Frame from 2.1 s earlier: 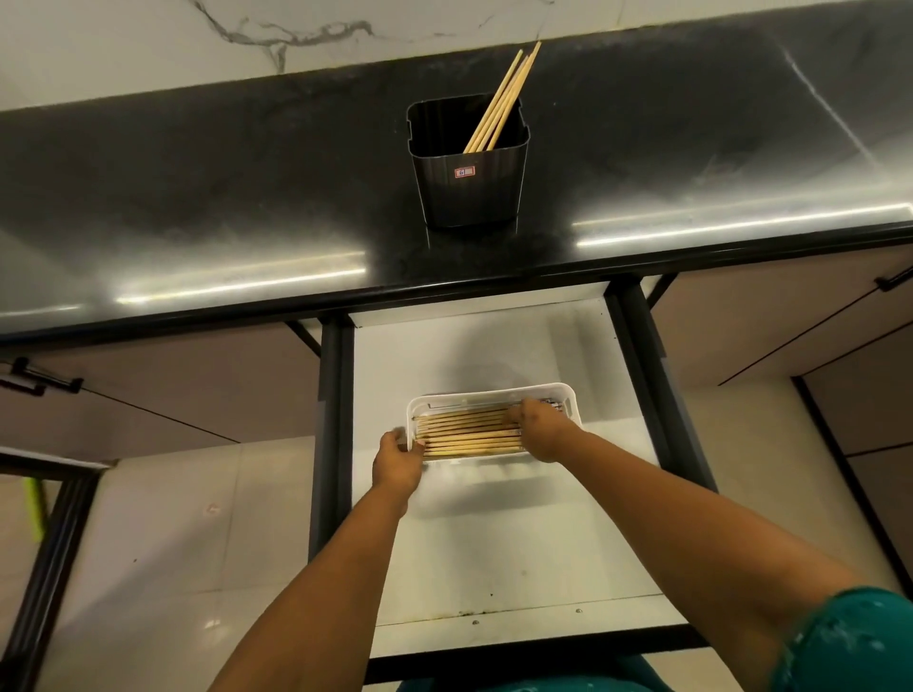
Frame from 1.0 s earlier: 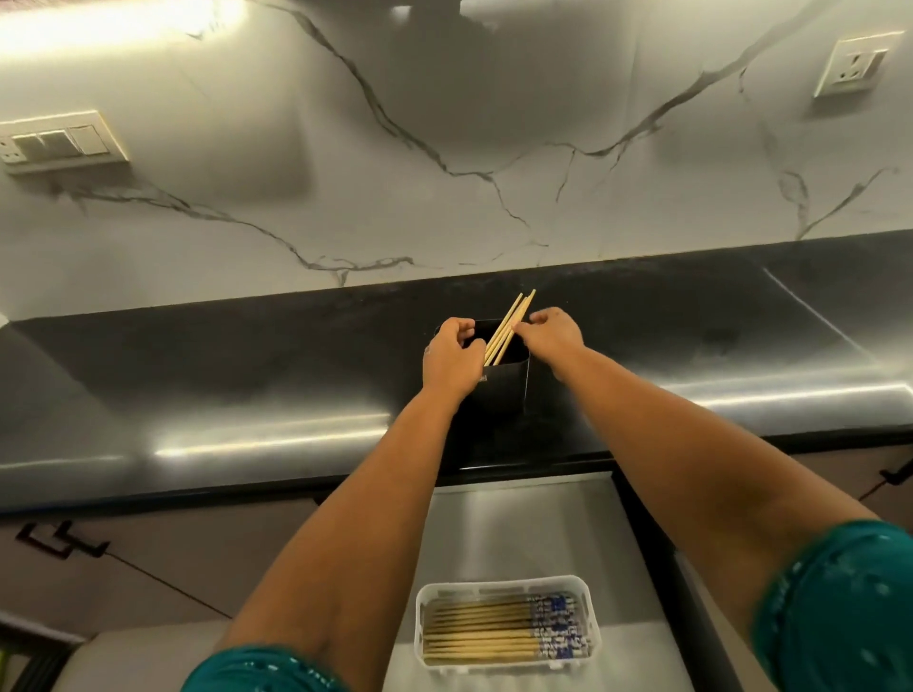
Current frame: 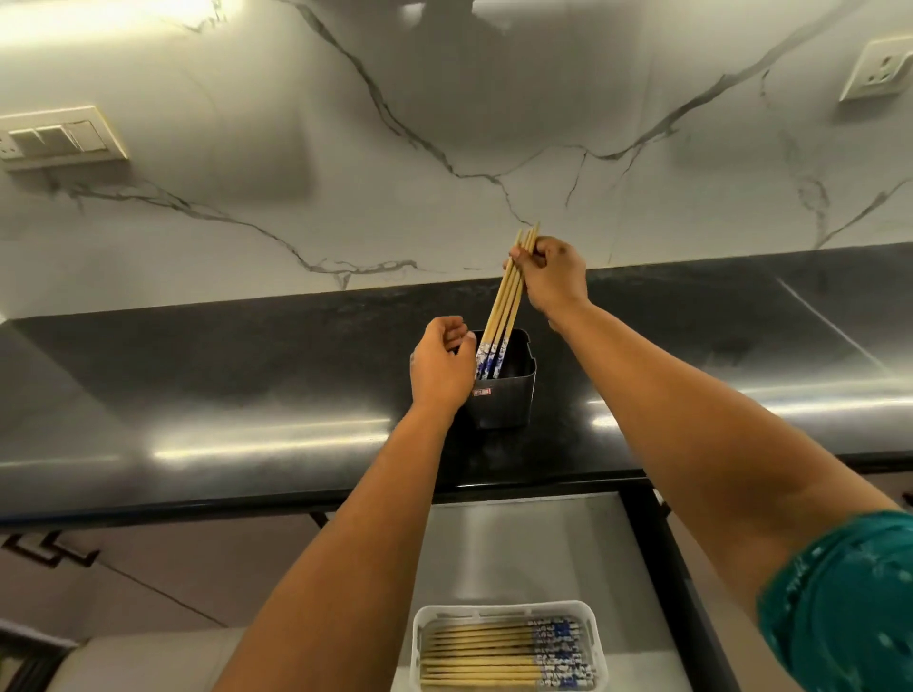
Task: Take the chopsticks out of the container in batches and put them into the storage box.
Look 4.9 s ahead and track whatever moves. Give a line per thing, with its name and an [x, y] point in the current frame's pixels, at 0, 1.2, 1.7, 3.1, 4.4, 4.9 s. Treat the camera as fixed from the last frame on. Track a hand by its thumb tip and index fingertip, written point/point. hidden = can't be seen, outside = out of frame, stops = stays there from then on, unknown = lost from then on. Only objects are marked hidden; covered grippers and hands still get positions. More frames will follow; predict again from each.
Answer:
bunch of wooden chopsticks with blue patterned ends: [505, 304] [411, 458] [400, 486] [421, 504] [500, 655] [499, 651]
left hand: [467, 331]/[461, 315] [409, 491]/[420, 471] [448, 537]/[454, 513] [467, 551]/[492, 548] [410, 648]/[407, 633] [424, 670]/[423, 644]
right hand: [516, 248]/[514, 255] [604, 477]/[518, 461] [597, 498]/[528, 484] [493, 592]/[508, 520] [541, 663]/[531, 629] [547, 655]/[530, 620]

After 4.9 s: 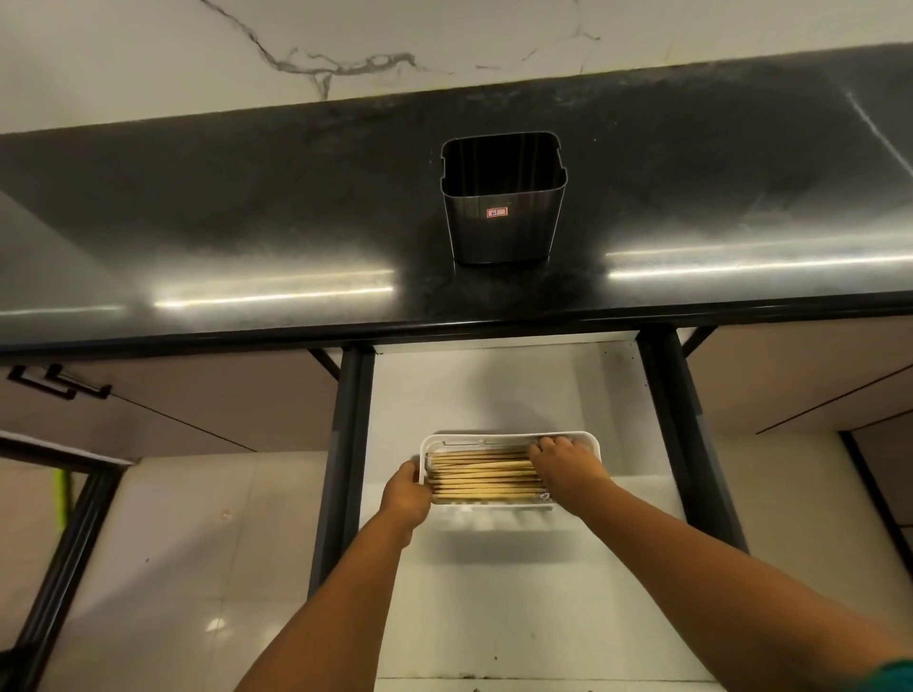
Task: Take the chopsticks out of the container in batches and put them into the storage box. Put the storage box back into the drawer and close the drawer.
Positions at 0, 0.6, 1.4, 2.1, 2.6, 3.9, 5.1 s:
white plastic storage box: [509, 471] [510, 471] [509, 471] [511, 473] [510, 473] [512, 604] [512, 604]
kitchen drawer with white interior and black handle: [514, 521] [514, 521] [514, 521] [514, 521] [514, 521] [519, 667] [514, 434]
left hand: [432, 485]/[431, 465] [437, 480]/[430, 467] [441, 442]/[400, 443] [425, 449]/[402, 461] [419, 454]/[398, 458] outside/[448, 659] [438, 513]/[438, 423]
right hand: [548, 475]/[534, 448] [515, 487]/[527, 460] [619, 422]/[588, 453] [630, 433]/[602, 459] [618, 443]/[594, 472] outside/[659, 653] [583, 492]/[622, 419]

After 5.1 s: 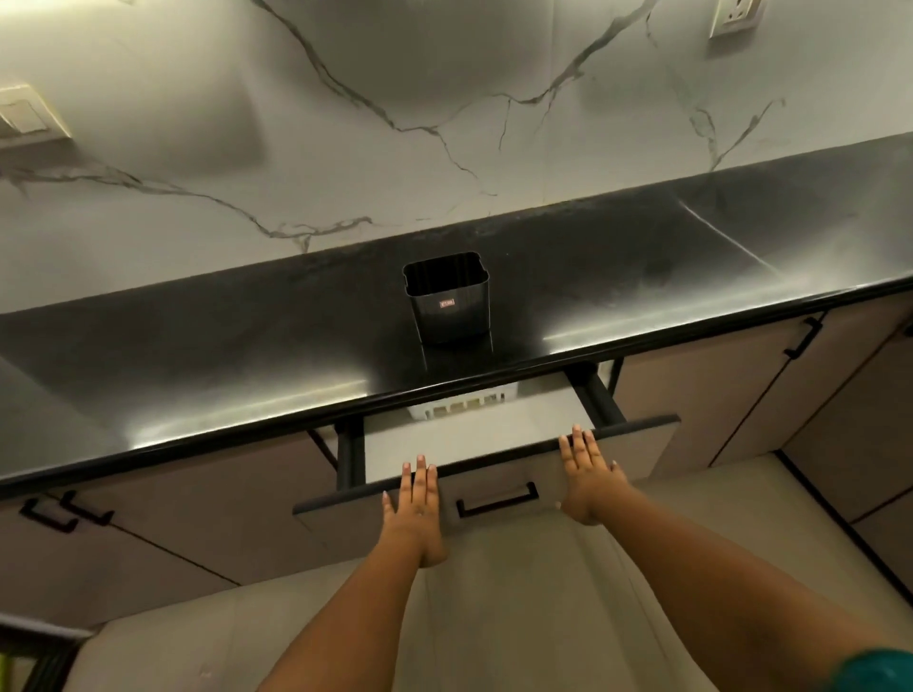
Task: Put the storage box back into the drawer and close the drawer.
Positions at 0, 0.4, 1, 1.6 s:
kitchen drawer with white interior and black handle: [488, 457] [477, 419] [475, 406] [470, 403]
left hand: [440, 540]/[428, 464] [451, 454]/[399, 441] [450, 440]/[431, 434] [452, 320]/[438, 302]
right hand: [551, 497]/[566, 434] [546, 429]/[560, 409] [532, 418]/[536, 410] [467, 311]/[475, 288]

